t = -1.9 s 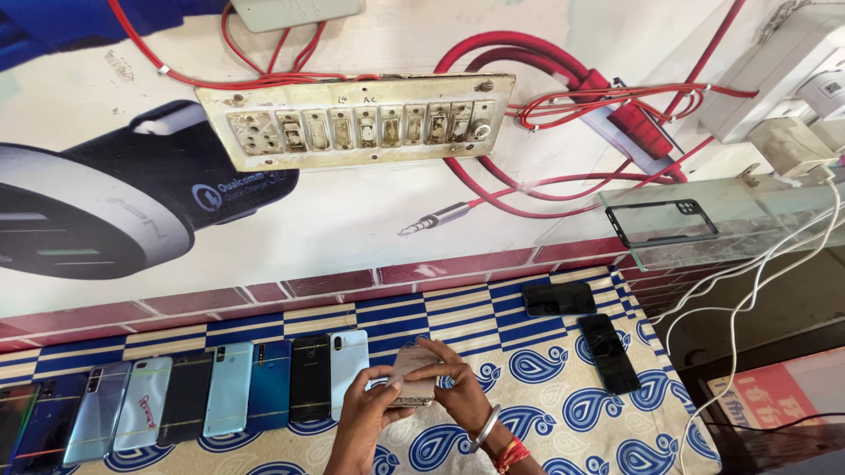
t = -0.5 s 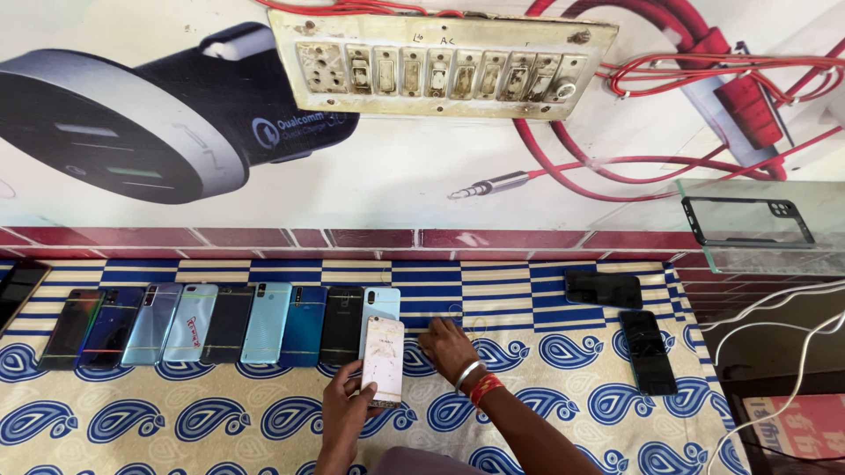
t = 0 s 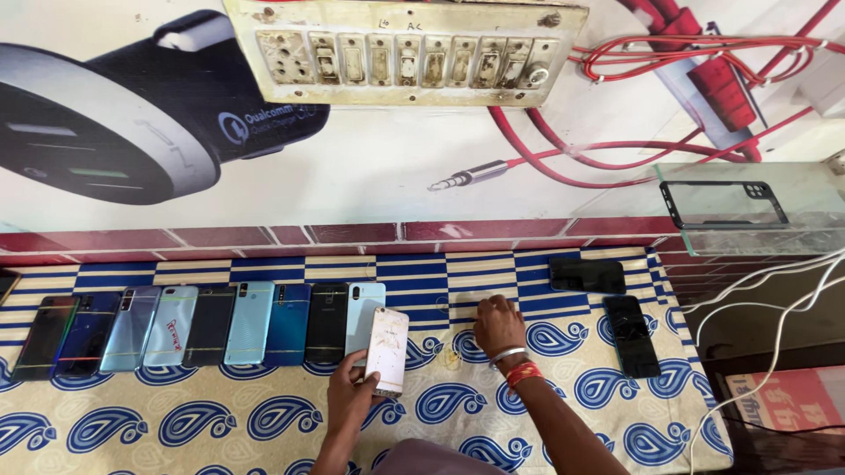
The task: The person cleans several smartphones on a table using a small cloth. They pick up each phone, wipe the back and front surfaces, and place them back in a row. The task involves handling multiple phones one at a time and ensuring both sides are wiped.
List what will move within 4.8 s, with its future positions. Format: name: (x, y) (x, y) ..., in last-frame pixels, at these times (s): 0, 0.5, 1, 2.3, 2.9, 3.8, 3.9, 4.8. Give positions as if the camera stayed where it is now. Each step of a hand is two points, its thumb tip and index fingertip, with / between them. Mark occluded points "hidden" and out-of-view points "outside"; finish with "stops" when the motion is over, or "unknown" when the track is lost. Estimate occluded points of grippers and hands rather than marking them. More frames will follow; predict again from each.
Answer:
pale pink smartphone: (387, 350) (401, 328) (403, 324) (408, 316) stops
bright turquoise-backed smartphone: (631, 336) (631, 336) (631, 336) (631, 336) (631, 336) (631, 336) (631, 336) (553, 348)
thin yellow rubber band: hidden hidden hidden (426, 337) (445, 340) (437, 349) (432, 347) (477, 337)
left hand: (377, 374)/(368, 350) (396, 359)/(390, 325) (400, 367)/(400, 321) (424, 352)/(417, 330) (442, 336)/(441, 326) (432, 356)/(435, 341) (429, 356)/(432, 341) (479, 338)/(479, 334)
right hand: (477, 314)/(477, 305) (419, 359)/(423, 302) (424, 351)/(421, 329) (420, 333)/(420, 326) (450, 340)/(449, 334) (507, 336)/(523, 315) (548, 331)/(579, 303) (562, 344)/(527, 324)

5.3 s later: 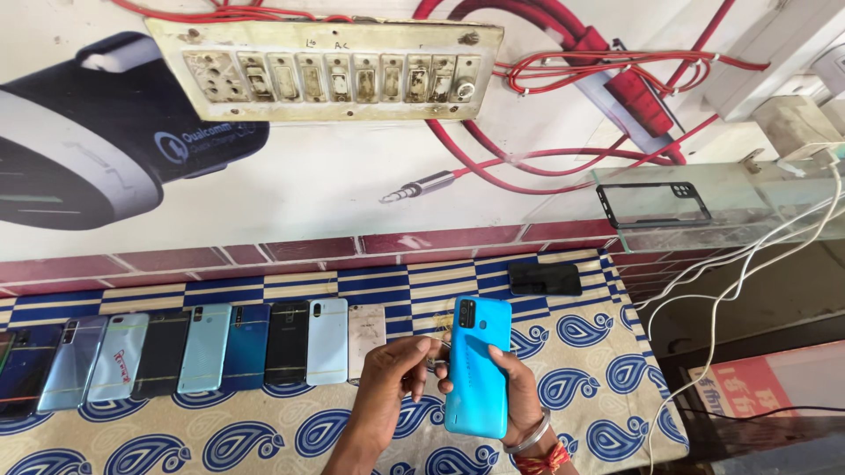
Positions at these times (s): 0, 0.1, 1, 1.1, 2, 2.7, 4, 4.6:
bright turquoise-backed smartphone: (479, 365) (475, 367) (460, 386) (451, 396) (441, 410) (464, 374) (444, 402) (440, 413)
thin yellow rubber band: (438, 346) (436, 347) (418, 345) (415, 344) (437, 380) (455, 330) (428, 359) (429, 354)
left hand: (425, 344)/(437, 353) (420, 345)/(433, 354) (422, 367)/(415, 315) (428, 365)/(425, 325) (438, 416)/(431, 368) (300, 329)/(300, 356) (439, 412)/(434, 340) (465, 387)/(459, 375)
right hand: (495, 345)/(449, 340) (494, 345)/(446, 339) (489, 350)/(426, 362) (487, 352)/(418, 373) (469, 394)/(417, 380) (508, 347)/(434, 344) (435, 413)/(433, 371) (411, 413)/(403, 404)

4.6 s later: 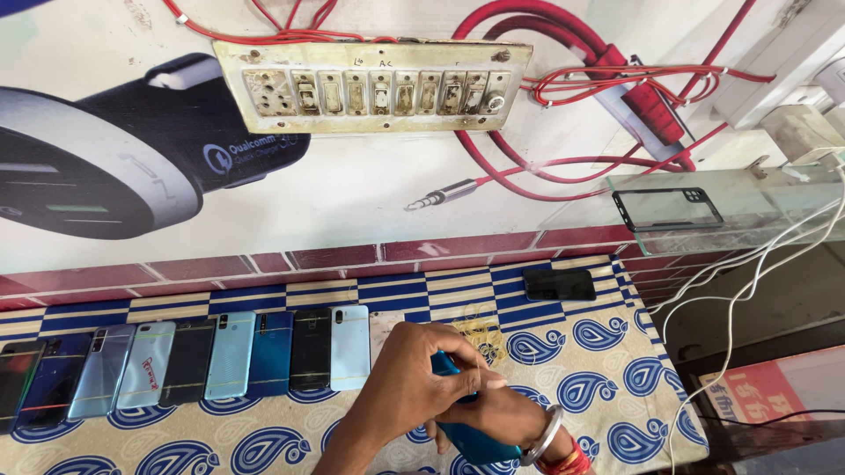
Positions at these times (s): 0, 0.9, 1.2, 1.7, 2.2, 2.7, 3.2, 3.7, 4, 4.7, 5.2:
bright turquoise-backed smartphone: (473, 409) (461, 378) (463, 382) (459, 389) (480, 371) (477, 384) (474, 384) (469, 383) (465, 382) (459, 375) (457, 374)
thin yellow rubber band: (455, 356) (457, 349) (455, 343) (453, 352) (471, 333) (464, 339) (460, 340) (456, 337) (452, 335) hidden hidden
left hand: (497, 384)/(489, 373) (429, 378)/(433, 353) (424, 365)/(417, 340) (430, 384)/(433, 335) (420, 369)/(414, 348) (426, 368)/(429, 346) (424, 365)/(421, 352) (416, 360)/(412, 350) (415, 361)/(414, 345) (458, 341)/(457, 321) (456, 340)/(452, 328)
right hand: (438, 414)/(430, 406) (451, 369)/(430, 360) (456, 373)/(433, 362) (452, 391)/(453, 357) (520, 317)/(440, 343) (515, 317)/(430, 351) (509, 317)/(425, 349) (502, 315)/(421, 348) (498, 315)/(419, 350) (481, 337)/(443, 343) (476, 338)/(441, 344)

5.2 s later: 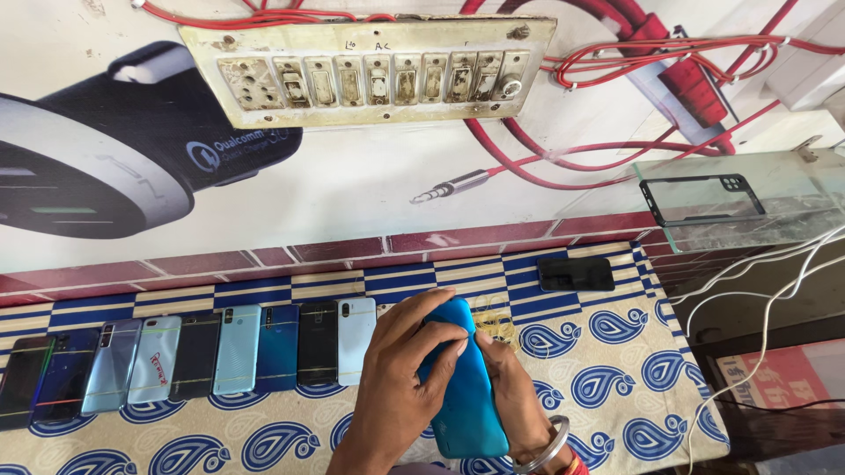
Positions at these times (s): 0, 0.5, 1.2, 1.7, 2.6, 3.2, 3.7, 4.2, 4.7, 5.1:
bright turquoise-backed smartphone: (466, 379) (463, 355) (442, 380) (512, 370) (495, 361) (488, 362) (494, 367) (509, 362) (496, 368) (498, 363)
thin yellow rubber band: hidden (468, 314) hidden hidden (488, 387) (483, 392) (495, 401) (510, 402) (494, 408) (501, 406)
thin yellow rubber band: hidden hidden hidden hidden (461, 333) (439, 344) (435, 350) (457, 354) (441, 352) (434, 353)
left hand: (465, 347)/(461, 334) (447, 367)/(425, 338) (438, 352)/(431, 341) (448, 354)/(463, 330) (455, 335)/(455, 333) (446, 341)/(448, 338) (434, 339)/(436, 329) (444, 351)/(450, 365) (434, 346)/(435, 350) (377, 349)/(400, 360)
right hand: (487, 336)/(450, 342) (470, 322)/(436, 326) (430, 426)/(446, 346) (491, 373)/(507, 352) (492, 351)/(469, 338) (487, 356)/(461, 332) (507, 359)/(460, 336) (536, 362)/(475, 338) (510, 377)/(454, 345) (522, 367)/(454, 341)

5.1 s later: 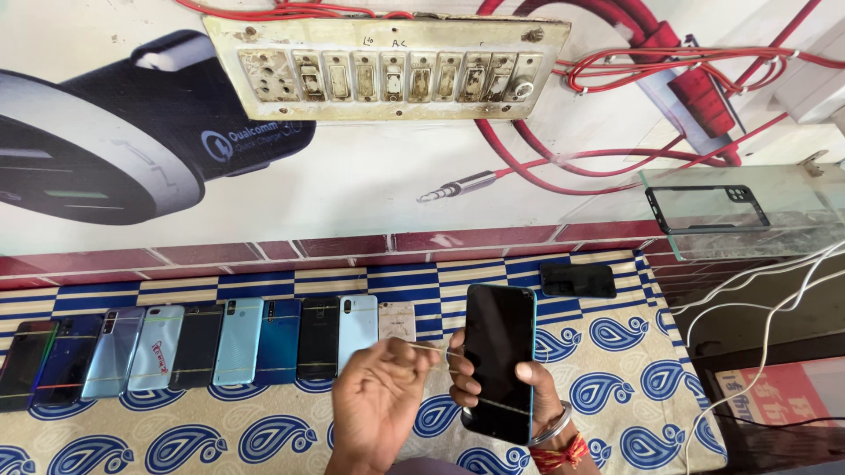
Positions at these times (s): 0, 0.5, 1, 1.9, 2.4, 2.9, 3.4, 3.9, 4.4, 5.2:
bright turquoise-backed smartphone: (499, 363) (476, 358) (437, 338) (433, 330) (474, 297) (467, 301) (447, 316) (435, 334) (428, 350) (435, 330)
thin yellow rubber band: (500, 405) (483, 396) hidden hidden hidden hidden hidden hidden hidden hidden
thin yellow rubber band: (436, 350) (423, 328) (429, 324) hidden hidden (432, 328) (418, 335) hidden hidden (427, 315)
left hand: (379, 344)/(401, 355) (415, 336)/(413, 308) (450, 349)/(421, 292) (430, 347)/(423, 370) (379, 398)/(392, 430) (364, 347)/(406, 308) (386, 329)/(412, 311) (438, 329)/(428, 339) (423, 305)/(409, 346) (419, 328)/(411, 304)
right hand: (522, 367)/(455, 340) (472, 358)/(437, 339) (433, 378)/(442, 305) (432, 364)/(435, 286) (454, 326)/(486, 260) (444, 326)/(484, 266) (441, 349)/(461, 276) (439, 365)/(434, 296) (442, 374)/(427, 309) (434, 368)/(439, 285)

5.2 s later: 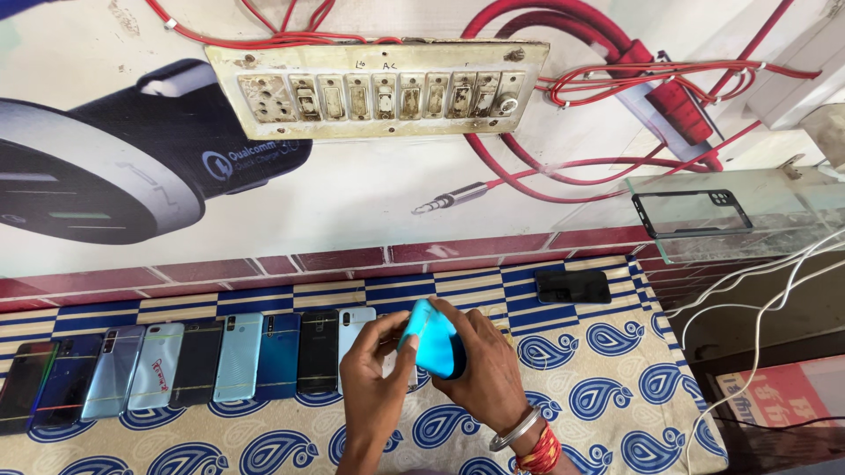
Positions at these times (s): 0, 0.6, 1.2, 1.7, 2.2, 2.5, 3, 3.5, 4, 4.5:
bright turquoise-backed smartphone: (433, 339) (440, 337) (442, 334) (440, 335) (438, 336) (440, 329) (451, 325) (431, 374) (422, 382) (425, 380)
thin yellow rubber band: (425, 325) (437, 321) (437, 316) (438, 319) (433, 315) (438, 312) (448, 309) (420, 329) stops
left hand: (417, 338)/(409, 314) (420, 353)/(412, 337) (420, 346)/(411, 330) (423, 341)/(415, 328) (429, 325)/(417, 321) (419, 338)/(412, 322) (429, 327)/(418, 302) (398, 334)/(402, 318) stops
right hand: (434, 377)/(436, 295) (418, 374)/(458, 293) (421, 369)/(461, 299) (424, 364)/(462, 300) (424, 360)/(449, 299) (427, 353)/(458, 288) (432, 356)/(473, 285) (438, 345)/(431, 340) (454, 336)/(406, 356) (458, 331)/(410, 352)

